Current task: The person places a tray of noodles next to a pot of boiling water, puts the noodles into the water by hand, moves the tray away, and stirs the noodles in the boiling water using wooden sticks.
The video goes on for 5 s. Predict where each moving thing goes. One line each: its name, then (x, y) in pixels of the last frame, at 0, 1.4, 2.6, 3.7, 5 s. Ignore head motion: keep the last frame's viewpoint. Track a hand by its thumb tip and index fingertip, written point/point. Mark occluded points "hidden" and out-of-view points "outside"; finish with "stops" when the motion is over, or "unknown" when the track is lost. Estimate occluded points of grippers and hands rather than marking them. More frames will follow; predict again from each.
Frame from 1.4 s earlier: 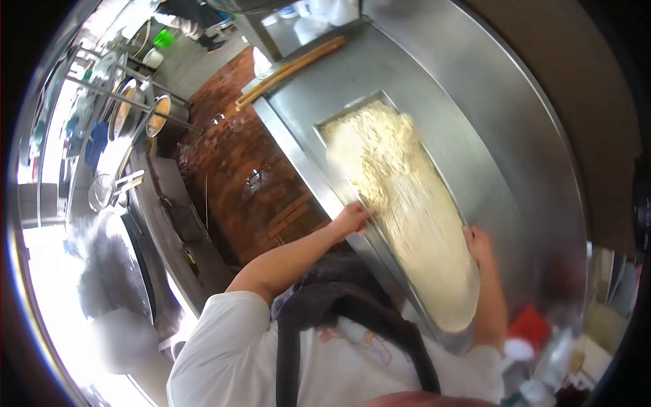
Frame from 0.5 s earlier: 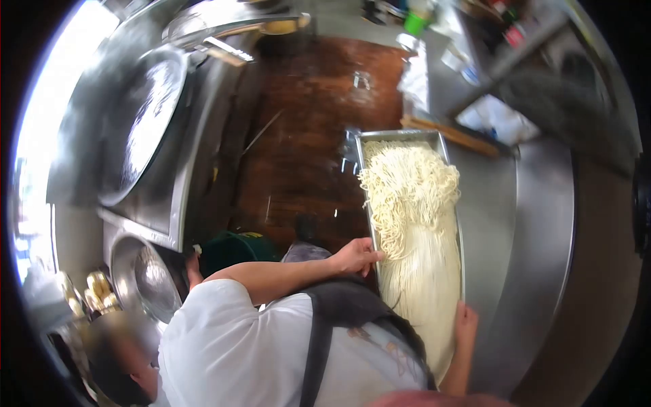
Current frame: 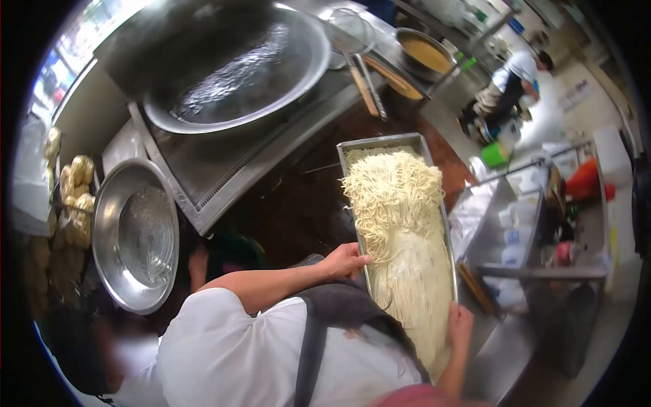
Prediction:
metal tray of raw noodles: (405, 244) (212, 130) (209, 113) stops
small yellow dough-like piece: hidden hidden hidden (391, 128) (380, 142)
left hand: (370, 257)/(364, 261) (174, 144)/(176, 147) (206, 107)/(211, 110) (397, 126)/(386, 125) (372, 137)/(369, 136)
right hand: (454, 304)/(457, 316) (241, 89)/(255, 95) (307, 117)/(302, 115) (406, 116)/(404, 114) (384, 146)/(375, 136)

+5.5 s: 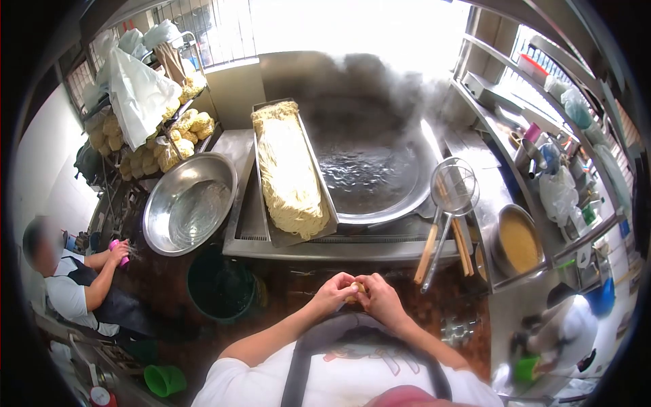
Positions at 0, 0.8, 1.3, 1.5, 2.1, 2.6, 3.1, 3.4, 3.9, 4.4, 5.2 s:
right hand: (357, 292)/(359, 280) (359, 296)/(360, 284) (358, 304)/(360, 291) (360, 298)/(361, 285) (359, 297)/(361, 284) (358, 299)/(359, 286) (358, 299)/(360, 293) (359, 297)/(361, 294) (367, 282)/(368, 270) (460, 203)/(461, 161) (357, 294)/(364, 269)

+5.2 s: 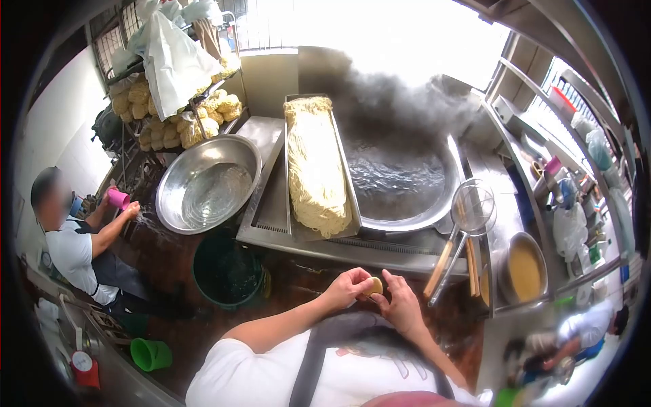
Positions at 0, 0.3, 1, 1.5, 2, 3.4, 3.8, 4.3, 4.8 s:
small yellow dough-like piece: (375, 285) (377, 287) (378, 293) (377, 296) (374, 296) (364, 288) (362, 280) (369, 281) (361, 279)
left hand: (372, 281)/(371, 282) (374, 283)/(373, 285) (374, 291)/(375, 292) (374, 294)/(376, 295) (373, 295)/(375, 297) (363, 282)/(364, 287) (359, 273)/(361, 278) (370, 283)/(372, 279) (360, 281)/(360, 276)
right hand: (376, 296)/(386, 272) (376, 297)/(382, 277) (375, 297)/(379, 285) (376, 298)/(379, 293) (377, 299)/(380, 297) outside (357, 352)/(331, 326) (389, 296)/(380, 278) (376, 279)/(380, 249)

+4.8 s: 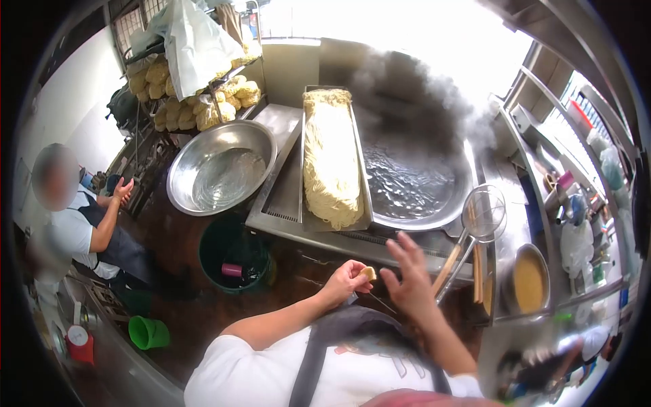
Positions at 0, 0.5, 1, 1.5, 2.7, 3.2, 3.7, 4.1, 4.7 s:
small yellow dough-like piece: (368, 273) (381, 276) (380, 274) (376, 281) (371, 276) (346, 271) hidden hidden hidden
left hand: (368, 274)/(368, 270) (377, 276)/(378, 274) (377, 272)/(379, 273) (375, 277)/(376, 279) (370, 268)/(369, 273) (348, 265)/(349, 270) (368, 278)/(368, 277) (385, 285)/(385, 288) (391, 295)/(389, 298)
right hand: (385, 272)/(392, 242) (380, 284)/(385, 267) (381, 281)/(383, 270) (379, 281)/(382, 280) (377, 278)/(381, 276) (349, 266)/(351, 265) (370, 289)/(372, 284) (393, 292)/(395, 288) (390, 301)/(394, 295)

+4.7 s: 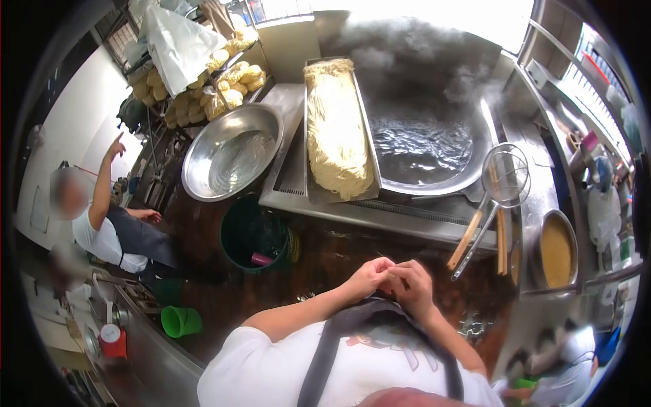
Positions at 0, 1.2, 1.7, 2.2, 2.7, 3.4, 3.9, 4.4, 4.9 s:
left hand: (395, 268)/(395, 271) (380, 257)/(391, 264) (377, 260)/(387, 265) (380, 263)/(390, 269) (376, 261)/(388, 270) (374, 260)/(386, 268) stops

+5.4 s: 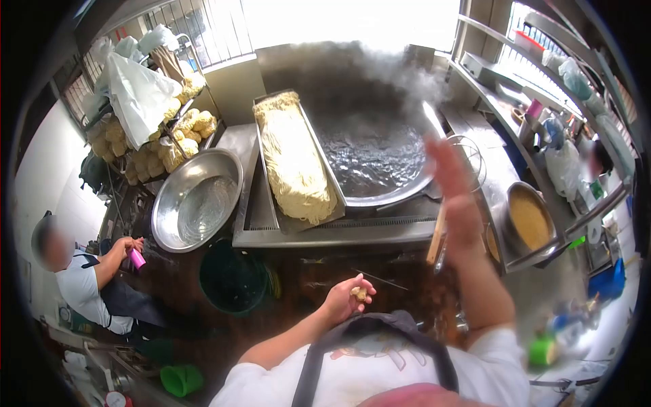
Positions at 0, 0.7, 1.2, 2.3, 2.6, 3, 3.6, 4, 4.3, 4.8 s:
small yellow dough-like piece: (359, 293) (352, 299) (364, 299) (361, 290) (359, 288) (359, 285) (362, 289) (362, 291) (362, 291) (369, 277)
left hand: (358, 275)/(368, 287) (348, 282)/(361, 291) (360, 283)/(372, 292) (353, 271)/(373, 277) (350, 270)/(371, 277) (350, 270)/(368, 277) (350, 268)/(374, 274) (355, 266)/(377, 270) (354, 266)/(377, 272) (367, 279)/(371, 273)

